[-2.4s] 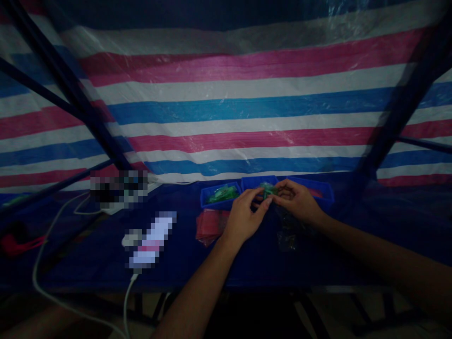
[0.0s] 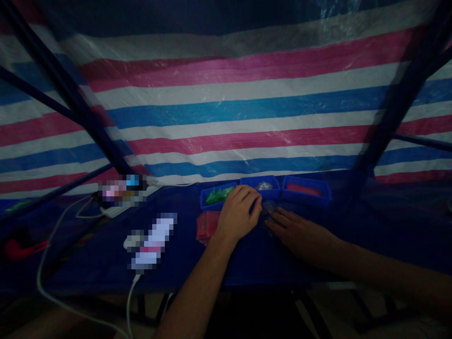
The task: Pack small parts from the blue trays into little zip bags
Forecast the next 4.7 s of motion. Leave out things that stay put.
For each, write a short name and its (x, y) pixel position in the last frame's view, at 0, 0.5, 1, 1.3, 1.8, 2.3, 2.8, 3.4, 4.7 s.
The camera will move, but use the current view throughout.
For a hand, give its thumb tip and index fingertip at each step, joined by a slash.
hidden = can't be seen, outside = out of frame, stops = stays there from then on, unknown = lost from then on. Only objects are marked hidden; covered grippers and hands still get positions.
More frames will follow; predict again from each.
left hand: (260, 202)/(265, 200) (257, 198)/(260, 197) (269, 208)/(270, 196) (265, 207)/(268, 196) (263, 208)/(263, 196) (261, 205)/(265, 194) (262, 205)/(265, 199) (262, 204)/(265, 198) (265, 205)/(263, 193)
right hand: (284, 235)/(264, 226) (266, 220)/(257, 219) (268, 205)/(270, 198) (268, 201)/(268, 199) (267, 207)/(264, 198) (266, 205)/(266, 199) (266, 207)/(264, 197) (267, 204)/(267, 198) (269, 205)/(265, 197)

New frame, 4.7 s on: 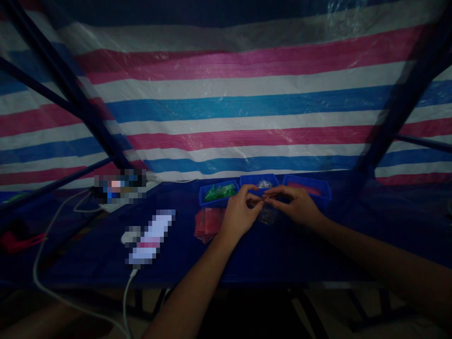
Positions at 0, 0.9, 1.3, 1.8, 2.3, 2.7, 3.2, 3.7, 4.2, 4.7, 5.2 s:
small clear zip bag: (263, 199) (261, 190) (263, 184) hidden hidden hidden hidden hidden hidden hidden hidden
small clear zip bag: hidden hidden hidden (262, 207) (264, 199) (267, 200) (261, 201) (265, 200) (265, 198) (262, 195) (264, 192)
left hand: (264, 203)/(262, 192) (258, 198)/(254, 186) (258, 201)/(255, 185) (260, 213)/(264, 202) (262, 199)/(262, 187) (265, 204)/(266, 194) (261, 201)/(257, 190) (263, 204)/(262, 192) (264, 203)/(269, 194) (259, 199)/(261, 194) (259, 195)/(261, 188)
right hand: (268, 203)/(265, 196) (271, 196)/(268, 187) (272, 196)/(265, 180) (270, 202)/(265, 199) (267, 204)/(265, 196) (269, 199)/(270, 192) (266, 204)/(266, 199) (267, 205)/(268, 197) (269, 201)/(267, 186) (270, 198)/(266, 186) (271, 193)/(271, 192)

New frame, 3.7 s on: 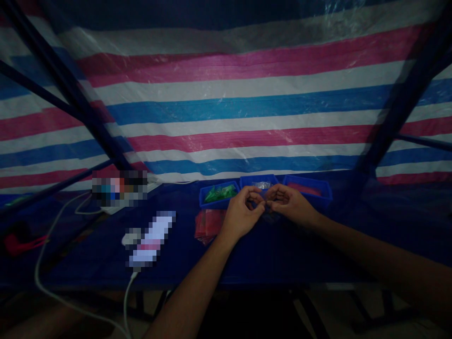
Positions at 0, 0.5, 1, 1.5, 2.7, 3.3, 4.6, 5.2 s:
small clear zip bag: (265, 201) (265, 198) (263, 196) (264, 192) (269, 184) (264, 185) hidden hidden
left hand: (264, 204)/(262, 192) (264, 204)/(269, 195) (259, 199)/(261, 194) (259, 196)/(261, 189) (268, 207)/(268, 201) (264, 213)/(268, 207) (254, 197)/(254, 188) (258, 195)/(258, 190)
right hand: (267, 205)/(269, 198) (269, 202)/(267, 187) (270, 199)/(266, 187) (271, 194)/(271, 193) (278, 182)/(276, 179) (276, 188)/(270, 185) (271, 202)/(267, 196) (289, 226)/(282, 223)

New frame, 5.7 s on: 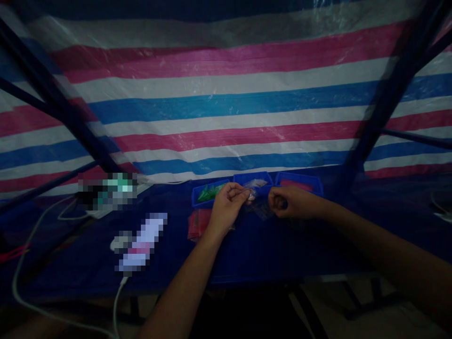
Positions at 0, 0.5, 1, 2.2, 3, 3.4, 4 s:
small clear zip bag: (251, 197) (256, 195) (258, 195) (258, 201) (259, 195) (261, 193) (260, 201)
left hand: (251, 191)/(244, 190) (257, 196)/(251, 190) (258, 199)/(251, 191) (262, 206)/(262, 190) (256, 195)/(258, 192) (257, 195)/(259, 193) (259, 200)/(256, 189)
right hand: (279, 214)/(273, 208) (269, 195)/(271, 188) (270, 193)/(268, 188) (266, 206)/(256, 200) (266, 197)/(264, 188) (267, 193)/(266, 186) (267, 201)/(259, 198)

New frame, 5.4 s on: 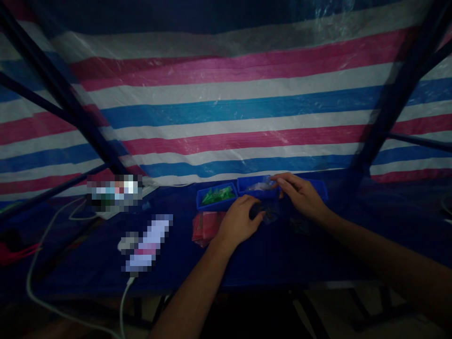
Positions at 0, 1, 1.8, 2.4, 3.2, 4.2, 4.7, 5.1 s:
small clear zip bag: (268, 185) (258, 187) hidden hidden hidden hidden hidden hidden
small clear zip bag: hidden (258, 207) (260, 201) (262, 201) (261, 199) (261, 201) (264, 197) (260, 201)
left hand: (264, 212)/(263, 203) (255, 206)/(260, 204) (259, 202)/(261, 196) (263, 209)/(265, 194) (260, 206)/(261, 192) (260, 201)/(259, 193) (261, 200)/(260, 199) (261, 202)/(262, 194)
right hand: (280, 181)/(271, 180) (269, 199)/(260, 188) (265, 204)/(261, 197) (267, 208)/(262, 198) (265, 204)/(263, 195) (265, 203)/(263, 201) (268, 195)/(269, 193) (267, 203)/(261, 200)

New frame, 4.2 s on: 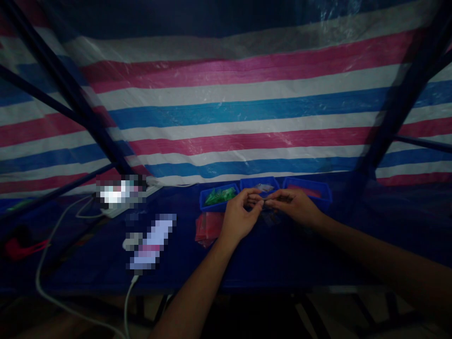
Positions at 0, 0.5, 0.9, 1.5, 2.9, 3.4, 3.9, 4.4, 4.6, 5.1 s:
small clear zip bag: (265, 202) (267, 199) (264, 202) (265, 202) (260, 188) hidden hidden hidden hidden hidden
small clear zip bag: hidden hidden hidden hidden (267, 215) (263, 203) (262, 195) stops
left hand: (263, 203)/(262, 194) (264, 201)/(264, 200) (264, 203)/(266, 195) (264, 204)/(263, 191) (266, 218)/(271, 211) (262, 204)/(265, 199) (263, 203)/(261, 190) (265, 207)/(265, 194) (265, 208)/(265, 194) (261, 207)/(263, 197)
right hand: (268, 204)/(266, 202) (271, 197)/(273, 194) (270, 204)/(264, 202) (269, 204)/(267, 200) (270, 199)/(264, 189) (267, 209)/(264, 198) (269, 205)/(266, 193) (268, 208)/(266, 195) (268, 210)/(265, 194) (265, 208)/(264, 198)

